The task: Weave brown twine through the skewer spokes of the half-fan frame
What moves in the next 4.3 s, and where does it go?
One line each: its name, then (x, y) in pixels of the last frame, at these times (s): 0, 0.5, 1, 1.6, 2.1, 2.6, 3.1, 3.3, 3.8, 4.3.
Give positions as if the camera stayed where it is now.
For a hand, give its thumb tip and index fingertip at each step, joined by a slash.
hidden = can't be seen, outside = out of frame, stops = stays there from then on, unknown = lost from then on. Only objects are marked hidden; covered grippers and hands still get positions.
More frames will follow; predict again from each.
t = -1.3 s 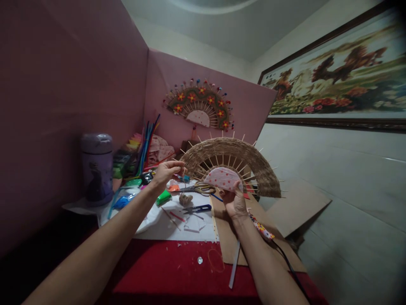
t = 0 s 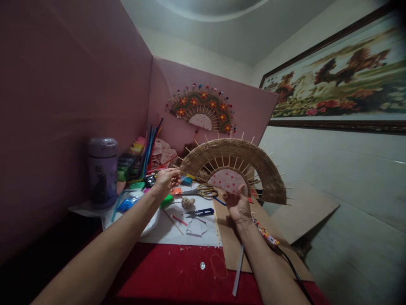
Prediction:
twine-woven half fan with skewer spokes: (231, 164) (230, 165) (230, 165) (234, 164) (234, 166) (231, 170) (227, 172) (225, 174) (219, 182) (205, 181)
left hand: (182, 172)/(180, 172) (182, 172)/(179, 171) (182, 171)/(180, 173) (182, 172)/(181, 175) (186, 175)/(183, 176) (187, 182)/(180, 185) (192, 178)/(189, 178) (192, 179)/(191, 177) (193, 188)/(192, 186) (191, 185)/(190, 185)
right hand: (241, 182)/(237, 180) (243, 183)/(236, 182) (241, 182)/(235, 180) (242, 183)/(239, 179) (249, 182)/(245, 181) (247, 184)/(243, 181) (244, 184)/(241, 184) (242, 184)/(239, 184) (236, 187)/(235, 189) (222, 178)/(222, 184)

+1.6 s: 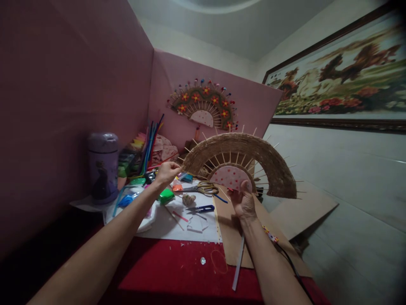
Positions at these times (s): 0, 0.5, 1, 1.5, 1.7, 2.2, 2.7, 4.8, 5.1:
twine-woven half fan with skewer spokes: (236, 161) (235, 164) (232, 168) (228, 170) (227, 171) (220, 179) (206, 178) (217, 185) (217, 186)
dark blue thread snips: (202, 209) (202, 209) (202, 209) (202, 209) (202, 209) (202, 209) (202, 209) (210, 215) (209, 217)
left hand: (183, 169)/(182, 172) (187, 172)/(184, 173) (188, 179)/(181, 181) (193, 174)/(190, 175) (193, 175)/(192, 174) (194, 184)/(193, 183) (193, 182)/(191, 181) (206, 195)/(208, 196) (209, 197)/(207, 198)
right hand: (243, 180)/(241, 176) (250, 180)/(246, 179) (248, 181)/(244, 179) (245, 182)/(242, 182) (243, 182)/(240, 182) (237, 184)/(236, 187) (223, 175)/(223, 181) (209, 220)/(204, 224) (209, 216)/(203, 222)

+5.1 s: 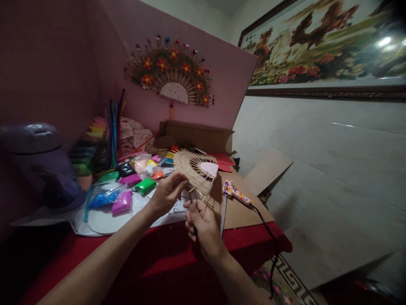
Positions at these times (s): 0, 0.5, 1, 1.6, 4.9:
right hand: (191, 202)/(187, 207) (192, 200)/(187, 206) (192, 199)/(186, 206) (188, 191)/(184, 200) unknown

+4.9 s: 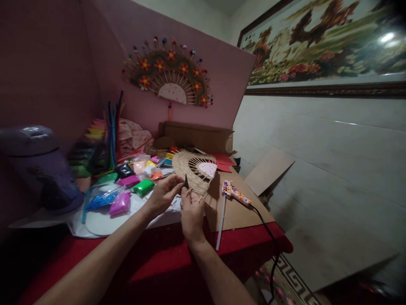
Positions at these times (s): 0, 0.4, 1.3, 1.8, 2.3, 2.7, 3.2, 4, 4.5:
dark blue thread snips: hidden (182, 199) (184, 215) stops

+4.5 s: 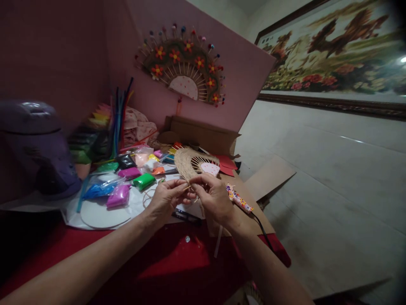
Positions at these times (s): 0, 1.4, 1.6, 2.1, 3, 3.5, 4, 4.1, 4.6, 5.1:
twine-woven half fan with skewer spokes: (197, 165) (196, 164) (196, 165) (198, 168) (199, 169) (199, 168) (208, 164) (211, 161) (219, 158) (218, 159)
left hand: (191, 186)/(189, 186) (192, 186)/(191, 187) (193, 186)/(190, 186) (193, 186)/(189, 186) (192, 186)/(191, 188) (191, 184)/(189, 188) (205, 183)/(207, 171) (211, 180)/(213, 172) (226, 173)/(228, 173) (224, 175)/(228, 176)
right hand: (195, 185)/(189, 184) (192, 180)/(189, 182) (198, 179)/(194, 179) (202, 201)/(196, 191) (201, 198)/(196, 185) (201, 194)/(196, 183) (214, 188)/(211, 177) (219, 185)/(216, 174) (233, 179)/(228, 171) (233, 182)/(230, 174)

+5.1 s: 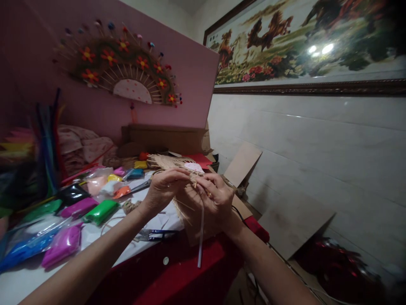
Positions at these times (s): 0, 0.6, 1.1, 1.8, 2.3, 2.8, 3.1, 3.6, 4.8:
floral-patterned hot glue gun: hidden hidden hidden hidden (212, 195) (223, 194) (222, 220) (187, 212) (185, 208)
right hand: (199, 186)/(195, 178) (198, 188)/(194, 180) (199, 188)/(194, 182) (198, 190)/(196, 181) (219, 191)/(216, 184) (224, 201)/(220, 194) (222, 238)/(215, 221) (186, 232)/(189, 212) (184, 225)/(189, 211)

